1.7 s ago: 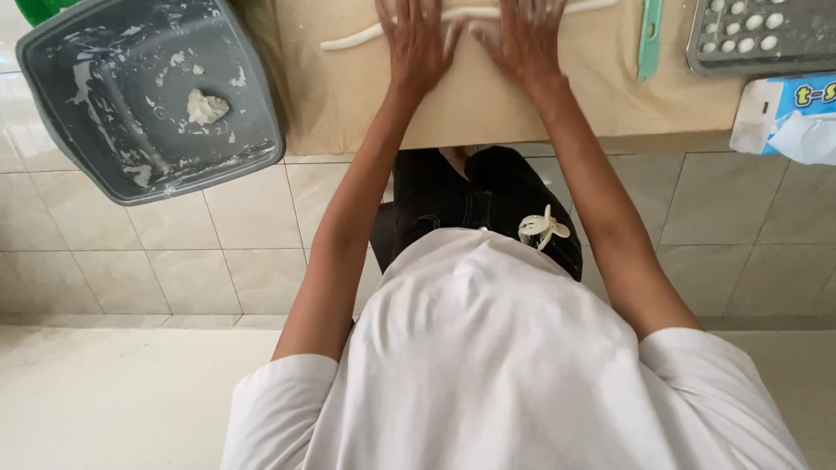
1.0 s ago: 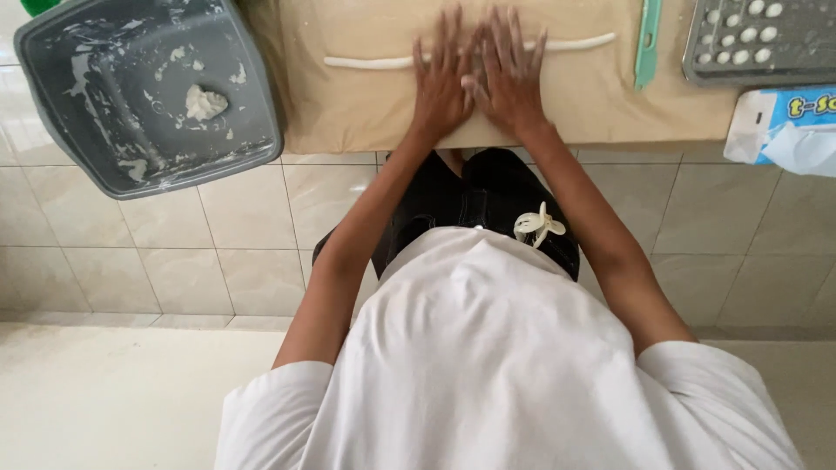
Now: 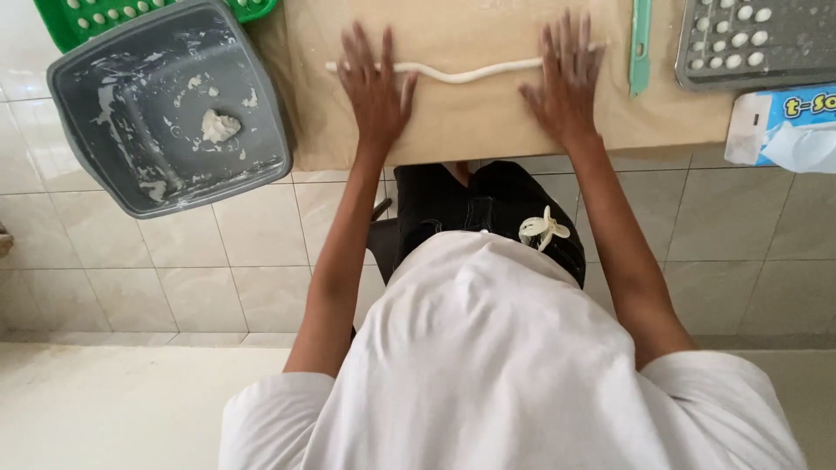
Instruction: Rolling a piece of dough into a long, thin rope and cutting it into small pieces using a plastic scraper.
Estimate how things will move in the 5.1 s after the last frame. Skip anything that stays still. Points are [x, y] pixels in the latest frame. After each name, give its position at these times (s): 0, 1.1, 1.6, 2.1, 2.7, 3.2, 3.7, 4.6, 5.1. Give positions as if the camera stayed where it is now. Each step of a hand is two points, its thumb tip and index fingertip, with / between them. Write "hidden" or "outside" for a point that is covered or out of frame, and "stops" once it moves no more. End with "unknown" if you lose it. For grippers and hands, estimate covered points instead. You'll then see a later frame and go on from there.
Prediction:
white dough rope: [468, 76] [472, 89] [471, 84] [463, 44] [469, 69] [473, 100] [465, 92] [471, 88] [475, 86]
left hand: [417, 70]/[387, 31] [385, 115]/[345, 85] [440, 116]/[419, 75] [460, 63]/[429, 22] [468, 83]/[462, 44] [441, 149]/[430, 109] [366, 67]/[333, 36] unknown
right hand: [516, 86]/[544, 26] [555, 89]/[601, 45] [492, 119]/[519, 68] unknown

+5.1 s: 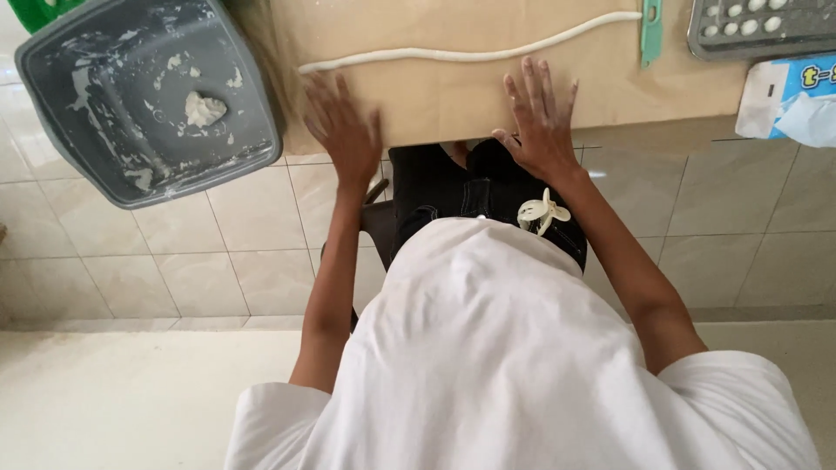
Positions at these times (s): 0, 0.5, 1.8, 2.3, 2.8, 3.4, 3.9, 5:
white dough rope: [473, 56] [454, 31] [476, 73] [480, 43] [472, 58] stops
mint green plastic scraper: [652, 26] [652, 26] hidden hidden hidden [659, 78] [654, 79] [645, 79]
left hand: [378, 105]/[340, 73] [362, 48]/[325, 16] [484, 136]/[471, 88] [500, 84]/[485, 36] [461, 111]/[450, 64] [378, 94]/[352, 62] stops
right hand: [488, 128]/[505, 75] [438, 66]/[454, 6] unknown

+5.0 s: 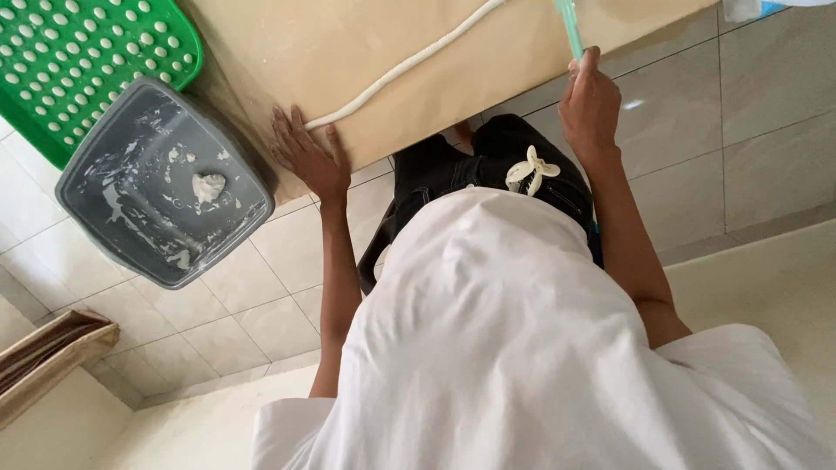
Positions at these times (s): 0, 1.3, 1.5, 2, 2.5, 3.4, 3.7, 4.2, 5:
mint green plastic scraper: [570, 17] [556, 18] [563, 15] [552, 24] [566, 23] [553, 19] [529, 27] [540, 30] [528, 26]
right hand: [575, 69]/[577, 67] [564, 71]/[567, 68] [569, 62]/[568, 66] [559, 75]/[560, 75] [566, 65]/[567, 65] [556, 64]/[557, 63] [538, 76]/[542, 78] [543, 73]/[545, 74] [534, 73]/[536, 75]

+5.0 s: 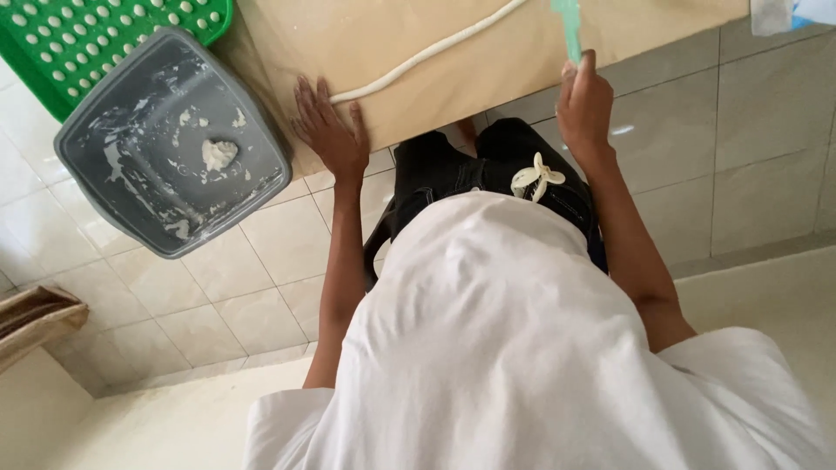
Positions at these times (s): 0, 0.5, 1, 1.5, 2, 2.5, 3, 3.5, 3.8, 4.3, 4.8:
mint green plastic scraper: [570, 18] [542, 25] [543, 16] [539, 10] [518, 18] [519, 22] [511, 27] [500, 38] [508, 32] [484, 42] [482, 43]
left hand: [352, 101]/[319, 78] [351, 100]/[318, 77] [341, 103]/[315, 80] [328, 116]/[304, 93] [340, 114]/[311, 88] stops
right hand: [570, 65]/[571, 68] [553, 74]/[558, 77] [551, 76]/[554, 81] [550, 69]/[553, 70] [533, 81]/[537, 86] [530, 81]/[535, 86] [524, 85]/[527, 89] [514, 93]/[519, 95] [519, 86]/[522, 92] [501, 101]/[505, 101] [494, 98]/[500, 100]

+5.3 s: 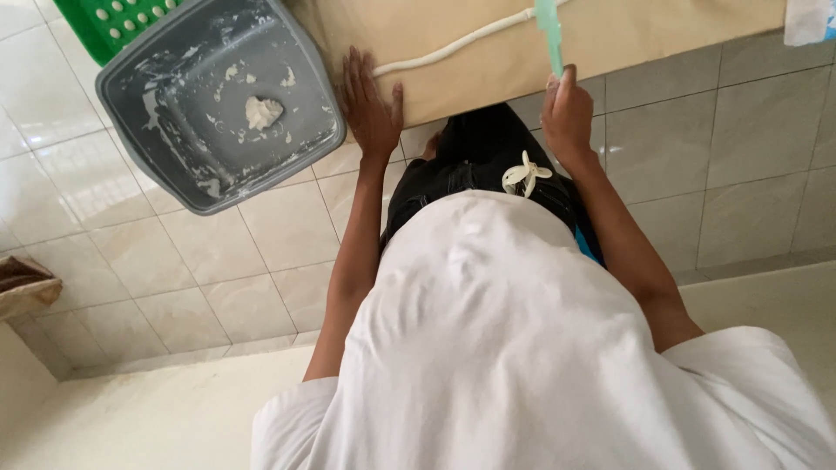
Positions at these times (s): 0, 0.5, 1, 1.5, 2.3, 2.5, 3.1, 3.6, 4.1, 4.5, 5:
mint green plastic scraper: [549, 23] [526, 25] [518, 26] [525, 22] [508, 26] [500, 33] [495, 42] [498, 43] [492, 43] [480, 45] [493, 40]
right hand: [552, 76]/[554, 83] [539, 83]/[541, 87] [531, 84]/[535, 86] [535, 79]/[538, 82] [521, 80]/[524, 83] [516, 88]/[521, 91] [512, 93]/[517, 95] [508, 90]/[512, 92] [504, 91]/[509, 94] [496, 97]/[501, 99] [502, 90]/[504, 94]

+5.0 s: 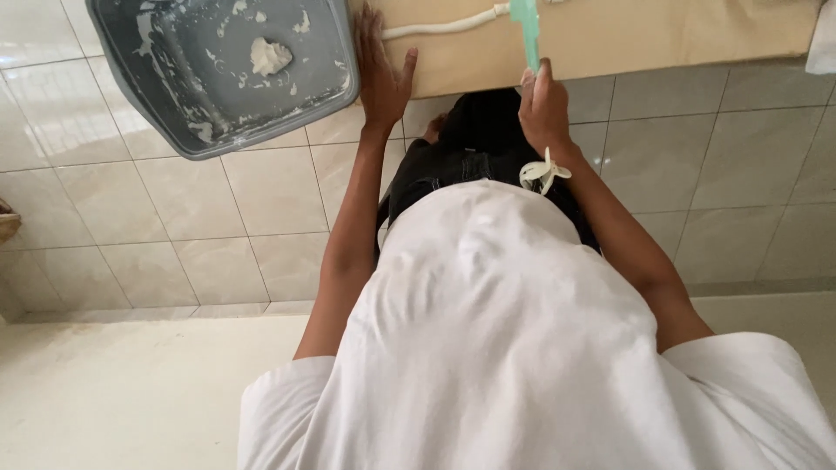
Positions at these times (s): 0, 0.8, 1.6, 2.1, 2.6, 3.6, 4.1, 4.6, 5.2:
mint green plastic scraper: [526, 18] [541, 24] [517, 15] [459, 48] [481, 50] [475, 46] [474, 53] [472, 48] [463, 56]
left hand: [411, 47]/[378, 14] [399, 46]/[372, 15] [494, 72]/[492, 51] [462, 88]/[468, 89] [489, 80]/[483, 79] [484, 80]/[473, 72] [485, 82]/[478, 80] [479, 81]/[469, 75] [473, 85]/[465, 80]
right hand: [527, 73]/[528, 78] [534, 74]/[529, 82] [516, 66]/[521, 23] [572, 79]/[569, 64] [647, 27]/[663, 56] stops

